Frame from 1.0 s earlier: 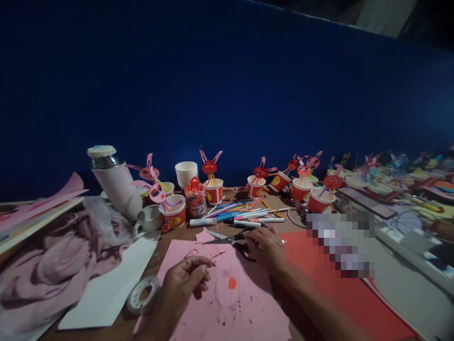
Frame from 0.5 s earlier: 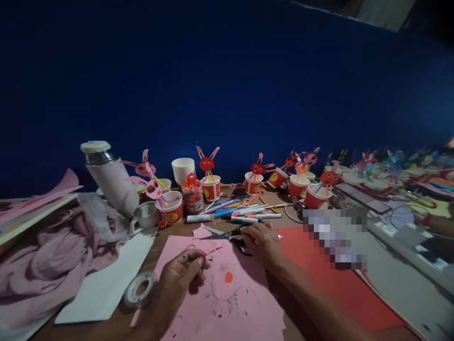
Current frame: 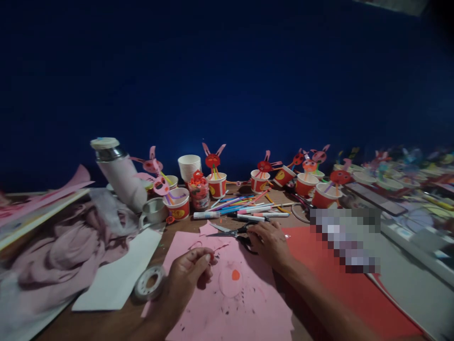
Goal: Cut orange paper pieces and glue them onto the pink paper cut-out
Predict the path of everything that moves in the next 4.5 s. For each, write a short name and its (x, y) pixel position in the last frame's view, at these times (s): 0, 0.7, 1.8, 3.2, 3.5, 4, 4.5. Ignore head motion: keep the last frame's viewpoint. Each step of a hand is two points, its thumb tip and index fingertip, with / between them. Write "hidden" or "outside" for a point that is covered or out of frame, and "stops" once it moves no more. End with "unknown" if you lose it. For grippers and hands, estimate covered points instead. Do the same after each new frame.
right hand: (251, 232)/(247, 235) (256, 205)/(253, 209) (250, 205)/(249, 206) (251, 212)/(254, 218) stops

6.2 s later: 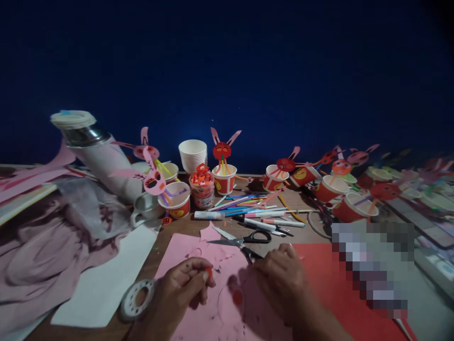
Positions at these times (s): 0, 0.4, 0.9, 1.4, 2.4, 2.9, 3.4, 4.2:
white glue tube with blue label: (209, 215) (209, 215) (209, 215) (209, 215) (204, 214) (221, 258) (238, 262) (255, 255)
small orange paper circle: (210, 274) (210, 270) (207, 268) (210, 271) (208, 282) (216, 273) (224, 263) (245, 295)
left hand: (210, 270)/(207, 269) (209, 270)/(210, 268) (204, 271)/(207, 268) (206, 270)/(209, 272) (207, 284)/(210, 283) (215, 276)/(220, 280) (220, 261)/(218, 260) (245, 290)/(246, 294)
right hand: (258, 264)/(255, 272) (256, 281)/(254, 290) (246, 283)/(244, 292) (260, 259)/(252, 264) (214, 216)/(212, 212) (236, 268)/(231, 259) (263, 249)/(258, 244) (262, 261)/(248, 250)

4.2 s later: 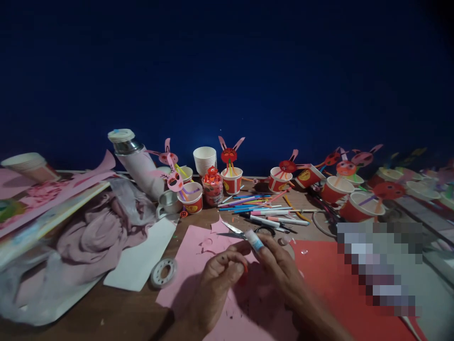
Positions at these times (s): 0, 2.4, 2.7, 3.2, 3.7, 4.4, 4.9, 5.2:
white glue tube with blue label: (256, 242) (228, 254) (231, 256) (232, 253) (260, 237) (251, 263) stops
small orange paper circle: (245, 268) hidden hidden hidden (237, 261) (232, 248) hidden hidden
left hand: (245, 264)/(246, 268) (233, 259)/(239, 264) (236, 260)/(241, 263) (235, 257)/(239, 259) (238, 256)/(241, 258) (229, 254)/(235, 246) (234, 261)/(241, 249) (235, 268)/(245, 251)

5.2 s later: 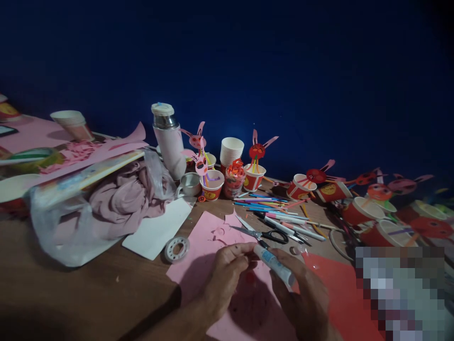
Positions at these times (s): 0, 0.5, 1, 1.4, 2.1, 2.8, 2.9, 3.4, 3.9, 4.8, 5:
white glue tube with blue label: (273, 264) (273, 262) (274, 261) (274, 262) (276, 260) (275, 263) (275, 261) (274, 262) (277, 260) (284, 256) (294, 244)
small orange paper circle: hidden hidden hidden (256, 245) hidden hidden hidden (257, 247) (259, 250) (262, 256) (260, 252)
left hand: (253, 264)/(265, 251) (254, 260)/(258, 246) (252, 258)/(255, 244) (254, 258)/(258, 245) (254, 265)/(260, 248) (256, 273)/(265, 252) (254, 272)/(264, 251) (254, 263)/(260, 245) (253, 269)/(262, 251) (256, 272)/(265, 257) (256, 261)/(261, 250)
right hand: (276, 268)/(273, 257) (275, 267)/(272, 254) (278, 267)/(274, 255) (277, 268)/(274, 255) (278, 267)/(277, 254) (278, 268)/(276, 255) (278, 267)/(276, 254) (277, 269)/(274, 255) (279, 266)/(277, 253) (290, 263)/(288, 252) (304, 248)/(299, 243)

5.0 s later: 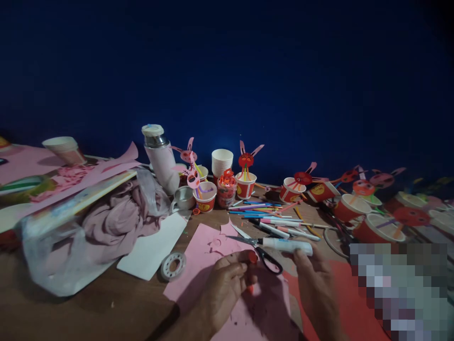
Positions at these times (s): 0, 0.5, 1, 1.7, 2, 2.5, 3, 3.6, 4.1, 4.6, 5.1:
white glue tube with blue label: (286, 246) (275, 237) (271, 239) (275, 235) stops
small orange paper circle: (253, 258) (241, 250) (240, 247) (246, 251) (253, 258) (252, 264) (251, 270) (242, 280) (240, 280) stops
left hand: (250, 267)/(254, 256) (234, 247)/(238, 245) (233, 246)/(234, 245) (238, 251)/(244, 248) (245, 260)/(253, 255) (236, 253)/(245, 248) (230, 331)/(245, 312) (233, 339)/(242, 310) (236, 339)/(242, 311) (237, 339)/(243, 310) (238, 334)/(243, 314)
right hand: (294, 249)/(289, 245) (279, 245)/(277, 232) (282, 244)/(276, 238) (267, 256)/(263, 258) (260, 262)/(258, 262) (266, 259)/(263, 263) (257, 267)/(256, 278) (247, 275)/(251, 287) stops

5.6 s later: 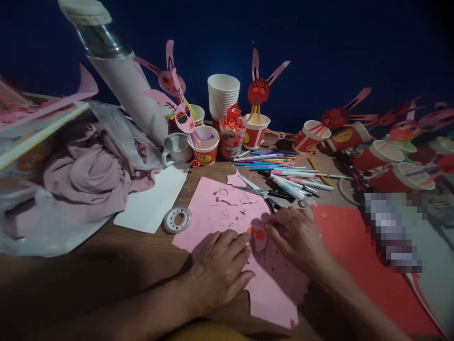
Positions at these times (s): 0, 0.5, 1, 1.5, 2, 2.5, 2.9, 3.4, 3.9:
small orange paper circle: (250, 231) (249, 230) (254, 232) (250, 231) (252, 231) (252, 232) (251, 232) (253, 234) (278, 235)
left hand: (252, 274)/(253, 253) (253, 272)/(251, 254) (253, 272)/(251, 256) (252, 270)/(250, 256) (251, 270)/(249, 258) (251, 267)/(250, 257) (248, 265)/(247, 261) (244, 261)/(249, 259) (246, 242)/(253, 247)
right hand: (267, 224)/(266, 228) (261, 239)/(252, 231) (280, 230)/(268, 228) (262, 232)/(260, 232) (265, 232)/(262, 235) (266, 246)/(260, 249) (265, 246)/(256, 246) (272, 243)/(266, 250) (281, 231)/(282, 237)

